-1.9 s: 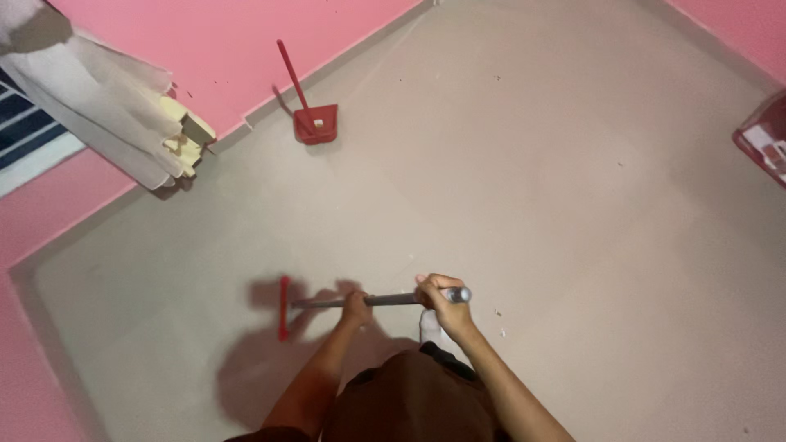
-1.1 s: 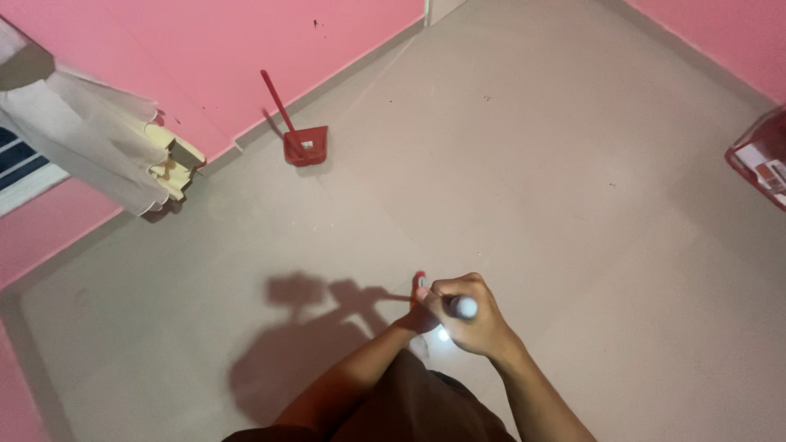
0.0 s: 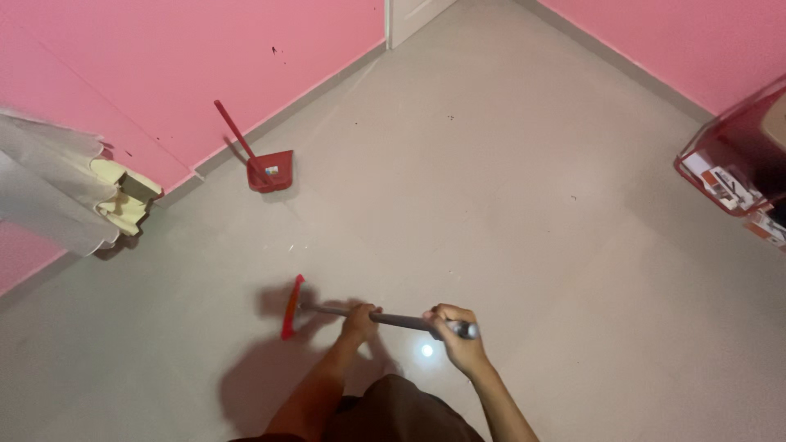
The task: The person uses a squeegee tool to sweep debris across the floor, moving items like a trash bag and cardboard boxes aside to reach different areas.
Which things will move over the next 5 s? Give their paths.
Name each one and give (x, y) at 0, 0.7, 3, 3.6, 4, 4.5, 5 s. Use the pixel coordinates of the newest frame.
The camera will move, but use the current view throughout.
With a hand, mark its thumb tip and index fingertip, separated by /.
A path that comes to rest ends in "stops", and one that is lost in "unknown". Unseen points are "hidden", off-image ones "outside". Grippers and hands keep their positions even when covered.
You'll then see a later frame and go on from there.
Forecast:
red broom with grey handle: (381, 318) (464, 327) (470, 211) (424, 176) (441, 172) (441, 150) (449, 145)
left hand: (381, 308)/(375, 314) (469, 328)/(468, 333) (491, 228)/(485, 235) (415, 192)/(415, 194) (433, 200)/(435, 203) (458, 162)/(460, 167) (446, 179)/(441, 187)
right hand: (427, 314)/(448, 334) (460, 303)/(473, 340) (456, 176)/(453, 185) (467, 129)/(467, 152) (464, 103)/(473, 130) (426, 101)/(428, 117) (475, 70)/(474, 90)

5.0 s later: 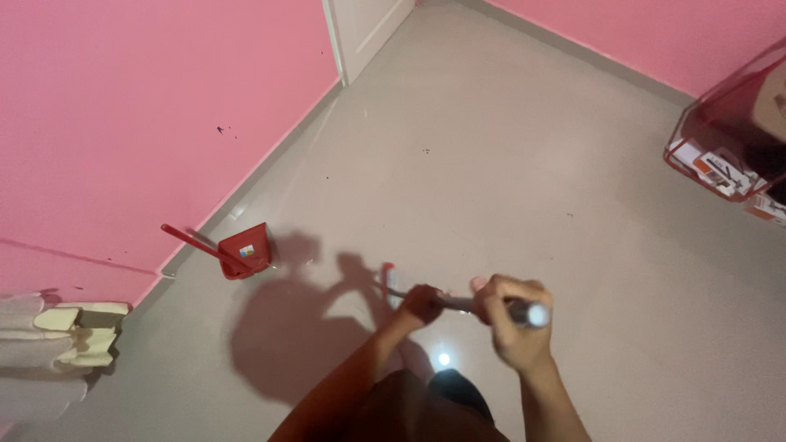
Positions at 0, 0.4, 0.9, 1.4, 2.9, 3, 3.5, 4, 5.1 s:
red broom with grey handle: (450, 302) (393, 274) (452, 243) (479, 233) (465, 167) (472, 162) (485, 161) (497, 145) (448, 108)
left hand: (447, 298)/(441, 305) (391, 275)/(389, 269) (443, 251)/(442, 249) (489, 238)/(496, 239) (461, 191)/(459, 197) (473, 184)/(470, 190) (495, 175)/(493, 180) (474, 179)/(470, 179) (457, 138)/(458, 136)
right hand: (481, 292)/(485, 321) (434, 242)/(442, 268) (469, 198)/(489, 226) (449, 239)/(449, 241) (462, 117)/(482, 136) (466, 118)/(488, 135) (459, 138)/(470, 141) (553, 74)/(570, 99) (441, 54)/(457, 65)

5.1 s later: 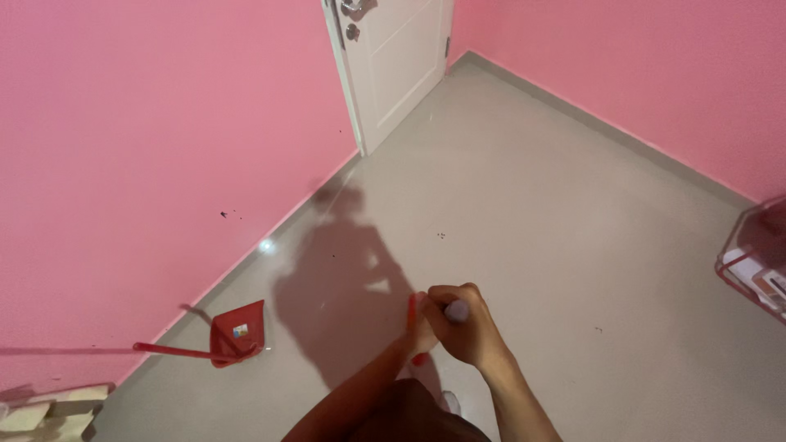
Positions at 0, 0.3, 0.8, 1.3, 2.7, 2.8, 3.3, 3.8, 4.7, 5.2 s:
red broom with grey handle: (442, 313) (416, 317) (427, 283) (417, 272) (492, 225) (478, 228) (473, 222) (490, 213) (464, 181) (490, 167)
left hand: (458, 315)/(460, 312) (449, 326)/(456, 319) (424, 292)/(421, 271) (408, 274)/(409, 272) (477, 236)/(472, 238) (469, 236)/(462, 241) (472, 244)/(469, 243) (504, 236)/(500, 246) (456, 193)/(451, 198) (477, 192)/(481, 188)
right hand: (425, 299)/(444, 320) (374, 315)/(380, 326) (468, 252)/(475, 281) (453, 242)/(466, 264) (564, 198)/(573, 227) (540, 205)/(538, 226) (507, 180)/(511, 202) (479, 161)/(478, 177) (526, 145)/(520, 166) (521, 108)/(526, 130)

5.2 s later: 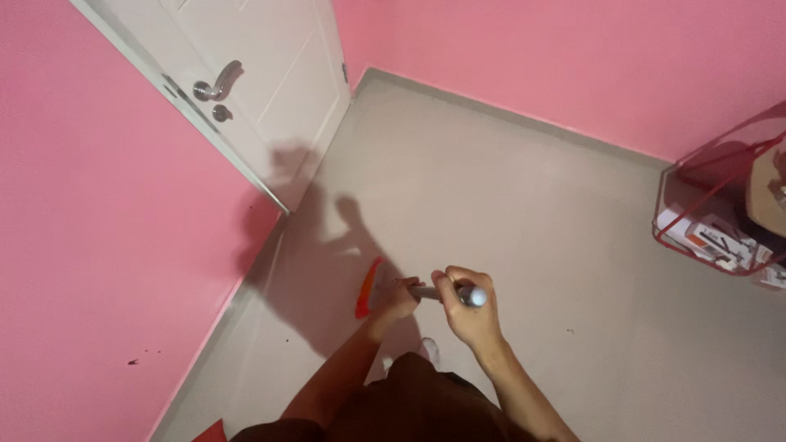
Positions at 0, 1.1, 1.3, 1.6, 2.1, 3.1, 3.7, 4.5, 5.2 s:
red broom with grey handle: (422, 292) (476, 266) (443, 250) (435, 248) (442, 242) (411, 205) (468, 191) (524, 179) (424, 138)
left hand: (416, 291)/(420, 282) (466, 264)/(460, 263) (440, 250)/(436, 257) (431, 253)/(426, 259) (470, 248)/(469, 255) (414, 217)/(404, 228) (461, 221)/(462, 224) (527, 206)/(529, 209) (418, 165)/(418, 164)
right hand: (438, 270)/(451, 300) (526, 247)/(528, 278) (493, 238)/(492, 262) (471, 224)/(469, 248) (420, 210)/(422, 233) (455, 159)/(464, 180) (484, 129)/(497, 151) (525, 128)/(520, 130) (454, 77)/(469, 93)

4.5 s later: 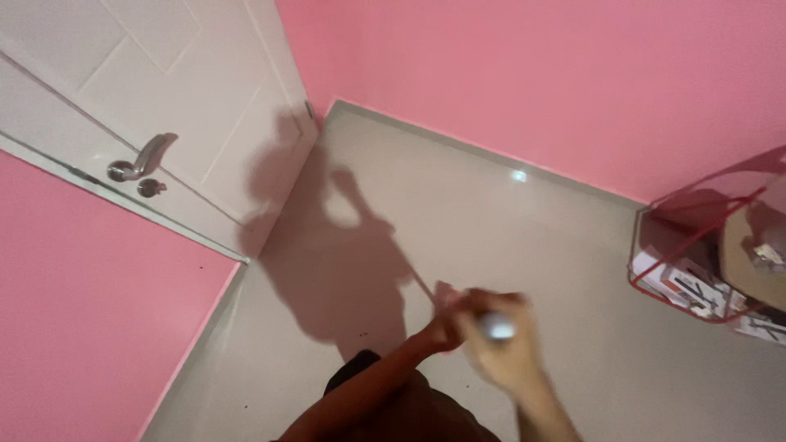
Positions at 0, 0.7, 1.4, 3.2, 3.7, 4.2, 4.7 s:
red broom with grey handle: (473, 319) (369, 238) (347, 217) (389, 104) (397, 114) (372, 137) (354, 127)
left hand: (484, 320)/(486, 323) (371, 246)/(371, 245) (384, 227)/(388, 226) (376, 119)/(390, 131) (413, 113)/(416, 126) (369, 163)/(366, 165) (364, 161)/(364, 159)
right hand: (459, 311)/(455, 310) (391, 199)/(407, 222) (301, 192)/(308, 197) (365, 88)/(381, 96) (383, 92)/(385, 94) (407, 80)/(416, 86) (359, 62)/(379, 73)

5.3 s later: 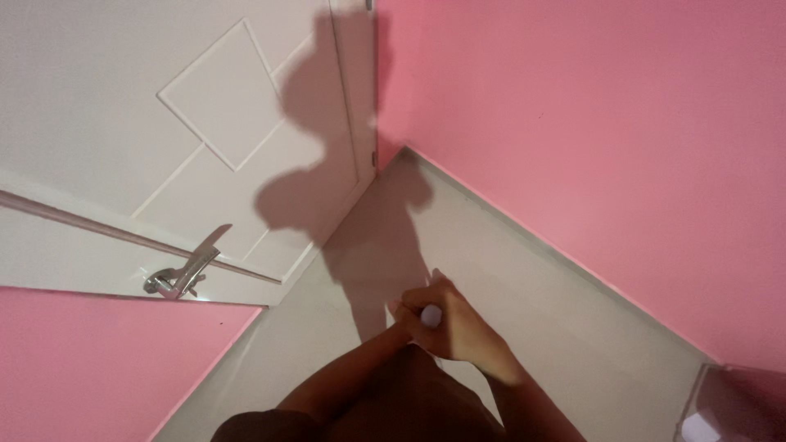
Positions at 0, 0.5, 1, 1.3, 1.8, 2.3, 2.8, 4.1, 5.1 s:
red broom with grey handle: (431, 313) (437, 270) (448, 252) (486, 241) (514, 237) (546, 218) (485, 192) (501, 180) (536, 192)
left hand: (462, 308)/(460, 313) (430, 272)/(426, 274) (434, 261)/(437, 258) (470, 254)/(474, 253) (505, 244)/(511, 242) (525, 237)/(533, 237) (467, 202)/(471, 195) (507, 214)/(521, 213) (502, 216)/(509, 219)
right hand: (400, 312)/(418, 323) (494, 258)/(508, 289) (503, 228)/(521, 254) (534, 201)/(556, 229) (525, 198)/(539, 211) (566, 178)/(578, 194) (541, 171)/(553, 192) (499, 120)/(498, 129) (604, 143)/(606, 165)

